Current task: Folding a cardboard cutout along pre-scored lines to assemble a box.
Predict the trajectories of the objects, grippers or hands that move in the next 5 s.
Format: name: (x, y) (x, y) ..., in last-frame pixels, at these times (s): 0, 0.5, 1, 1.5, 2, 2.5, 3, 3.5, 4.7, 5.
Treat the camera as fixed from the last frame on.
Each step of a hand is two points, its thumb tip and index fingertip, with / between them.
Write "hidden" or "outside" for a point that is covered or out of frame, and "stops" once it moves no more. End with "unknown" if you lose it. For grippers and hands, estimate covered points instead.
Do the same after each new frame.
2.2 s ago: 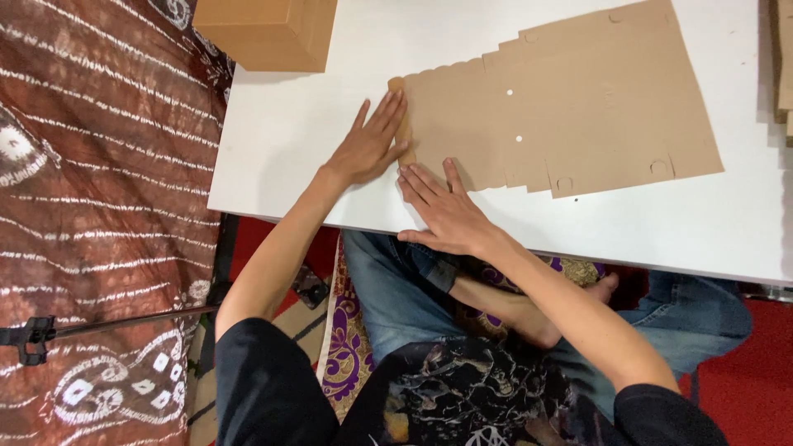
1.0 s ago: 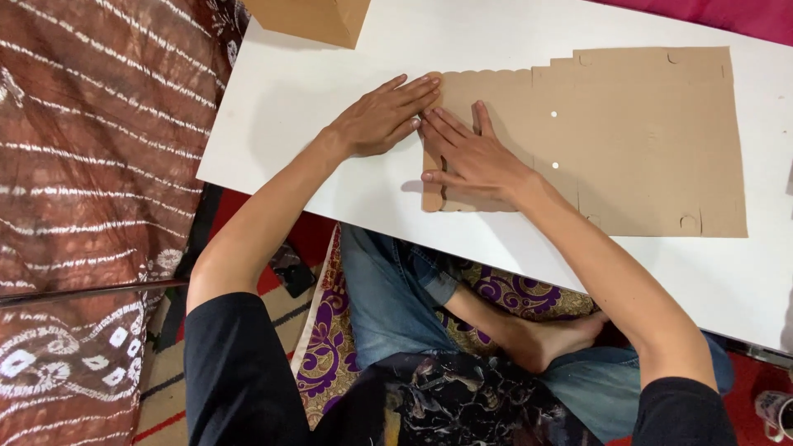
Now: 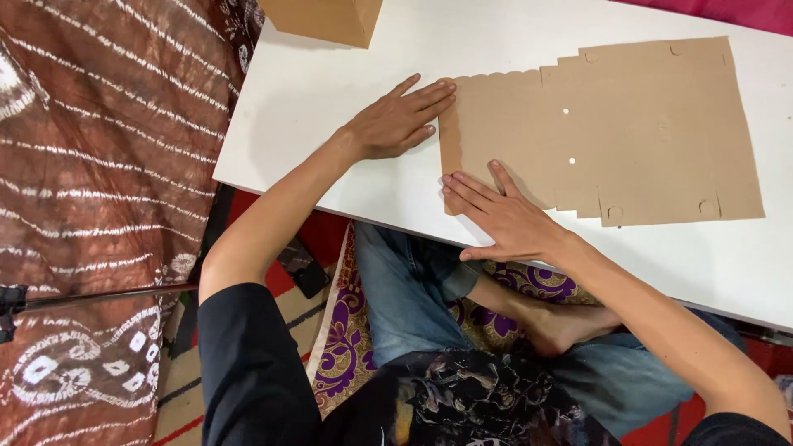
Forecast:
flat brown cardboard box cutout: (607, 136) (604, 131) (595, 125) (595, 131) (607, 133) (619, 131) (617, 131) (616, 131) (616, 134) (610, 134)
left hand: (433, 127)/(454, 96) (432, 130)/(453, 97) (431, 129)/(453, 96) (429, 124)/(446, 87) (431, 134)/(451, 98) (423, 164)/(452, 137) (425, 103)/(447, 98) (429, 99)/(448, 96) (439, 135)/(445, 99) (421, 95)/(437, 85)
right hand: (457, 257)/(443, 187) (443, 181)/(441, 119) (449, 261)/(436, 188) (439, 209)/(428, 139) (453, 274)/(439, 205) (449, 281)/(437, 208) (442, 222)/(435, 165) (440, 210)/(436, 142) (445, 269)/(437, 199) (447, 253)/(437, 195)

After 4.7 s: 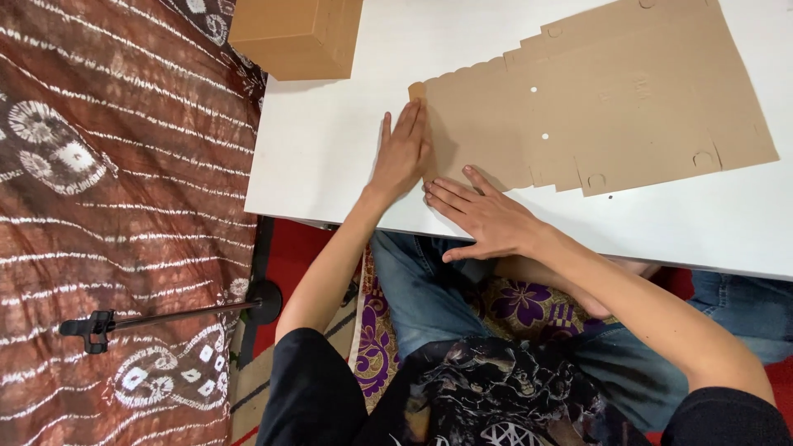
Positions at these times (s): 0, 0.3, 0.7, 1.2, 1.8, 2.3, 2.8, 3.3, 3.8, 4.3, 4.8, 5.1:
flat brown cardboard box cutout: (590, 105) (589, 106) (588, 104) (585, 106) (583, 105) (582, 107) (585, 107) (582, 108) (579, 111) (578, 110) (578, 113) (577, 119)
left hand: (424, 141)/(424, 107) (407, 108)/(421, 96) (401, 98)/(409, 113) (396, 100)/(396, 113) (392, 107)/(393, 112) (394, 103)/(396, 115) (431, 168)/(436, 132) (414, 166)/(430, 136) (409, 127)/(422, 98) (401, 116)/(422, 102) stops
right hand: (440, 263)/(426, 199) (437, 248)/(424, 196) (421, 166)/(407, 112) (442, 239)/(417, 180) (424, 183)/(408, 130) (433, 233)/(412, 170) (438, 270)/(421, 207) (442, 274)/(423, 208) (442, 271)/(421, 205) (423, 188)/(411, 135) (433, 228)/(414, 168) (447, 260)/(419, 202)

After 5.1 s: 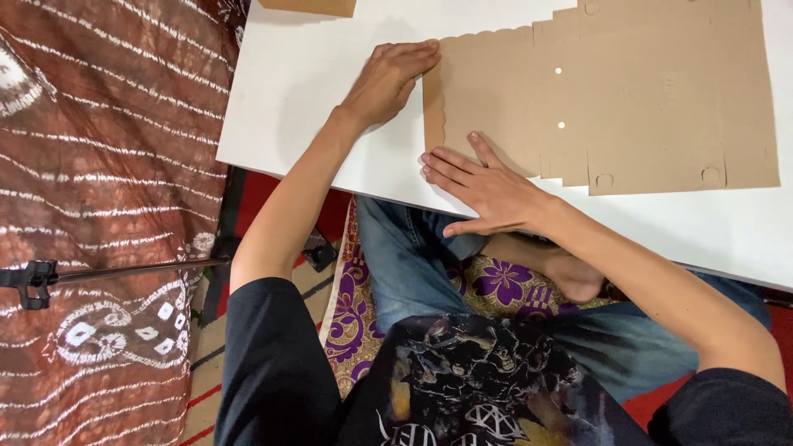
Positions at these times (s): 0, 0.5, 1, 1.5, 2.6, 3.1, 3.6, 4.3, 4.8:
left hand: (407, 73)/(439, 58) (414, 68)/(436, 59) (406, 61)/(434, 58) (404, 61)/(437, 55) (412, 105)/(435, 70) (414, 58)/(436, 54) (414, 62)/(437, 46) (431, 146)/(450, 107) (425, 111)/(447, 77)
right hand: (444, 234)/(421, 168) (426, 166)/(414, 102) (418, 153)/(413, 77) (437, 231)/(417, 162) (440, 244)/(423, 183) (430, 184)/(423, 126) (423, 186)/(419, 112) (436, 240)/(425, 176) (437, 245)/(426, 177)

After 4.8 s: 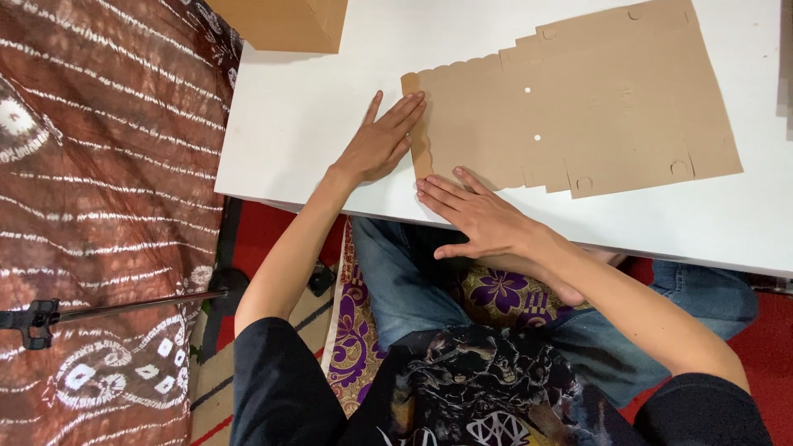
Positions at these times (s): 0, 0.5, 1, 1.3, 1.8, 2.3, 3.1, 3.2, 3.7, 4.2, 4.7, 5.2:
left hand: (410, 135)/(427, 103) (399, 110)/(422, 86) (405, 110)/(423, 84) (399, 108)/(419, 79) (394, 105)/(411, 79) (403, 110)/(414, 81) (393, 103)/(410, 79) (393, 102)/(410, 79) (399, 102)/(415, 85) (399, 103)/(415, 90) (403, 122)/(421, 103) (399, 177)/(424, 156)
right hand: (431, 259)/(415, 196) (433, 245)/(414, 192) (417, 168)/(408, 114) (416, 165)/(407, 110) (411, 166)/(399, 106) (426, 221)/(402, 161) (416, 175)/(402, 124) (413, 166)/(400, 111) (411, 162)/(401, 100) (416, 196)/(405, 137) (428, 255)/(416, 196) (429, 254)/(416, 195)

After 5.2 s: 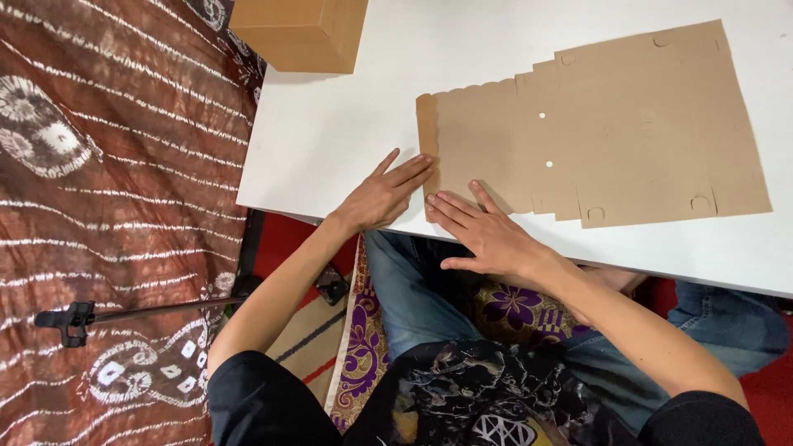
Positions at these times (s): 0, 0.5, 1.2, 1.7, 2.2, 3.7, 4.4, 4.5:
flat brown cardboard box cutout: (591, 135) (596, 123) (590, 122) (591, 124) (599, 122) stops
left hand: (409, 192)/(433, 172) (417, 123)/(439, 103) (414, 121)/(438, 100) (407, 124)/(438, 103) (417, 120)/(437, 100) (424, 96)/(439, 100) (432, 129)/(438, 99) (450, 154)/(442, 122)
right hand: (436, 268)/(425, 210) (441, 244)/(432, 195) (429, 194)/(424, 139) (444, 237)/(425, 184) (425, 199)/(422, 142) (419, 183)/(425, 139) (414, 250)/(423, 189) (413, 248)/(423, 191)

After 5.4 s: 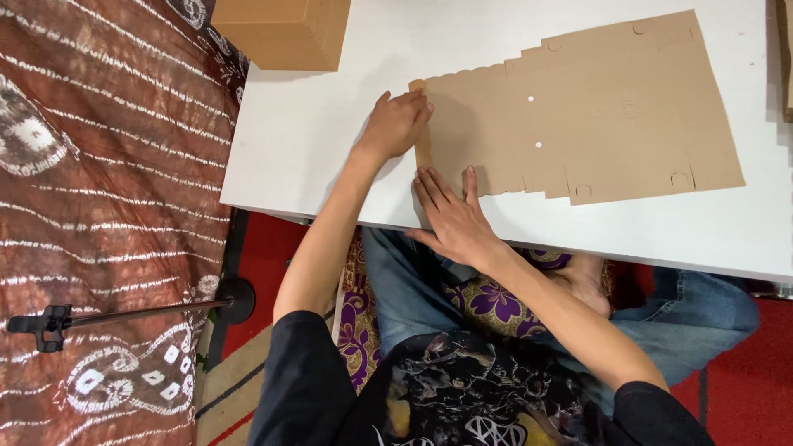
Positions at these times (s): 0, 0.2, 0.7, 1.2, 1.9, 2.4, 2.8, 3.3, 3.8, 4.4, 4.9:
flat brown cardboard box cutout: (577, 116) (577, 118) (574, 118) (577, 116) (579, 115) (576, 97) (580, 98) (577, 92) (575, 95) (571, 100) (568, 100)
left hand: (435, 108)/(427, 101) (424, 88)/(406, 106) (424, 95)/(409, 115) (434, 162)/(430, 135) (434, 121)/(425, 103) (424, 92)/(418, 92) (425, 97)/(416, 95) (441, 162)/(432, 140) (421, 101)/(417, 92) (418, 89)/(405, 111) (431, 152)/(426, 128)
right hand: (403, 232)/(414, 182) (395, 183)/(413, 138) (394, 208)/(417, 158) (402, 242)/(417, 193) (405, 238)/(417, 191) (382, 149)/(403, 106) (395, 196)/(414, 148) (411, 208)/(412, 166) (396, 197)/(415, 154) (392, 196)/(413, 142) (396, 231)/(410, 179)

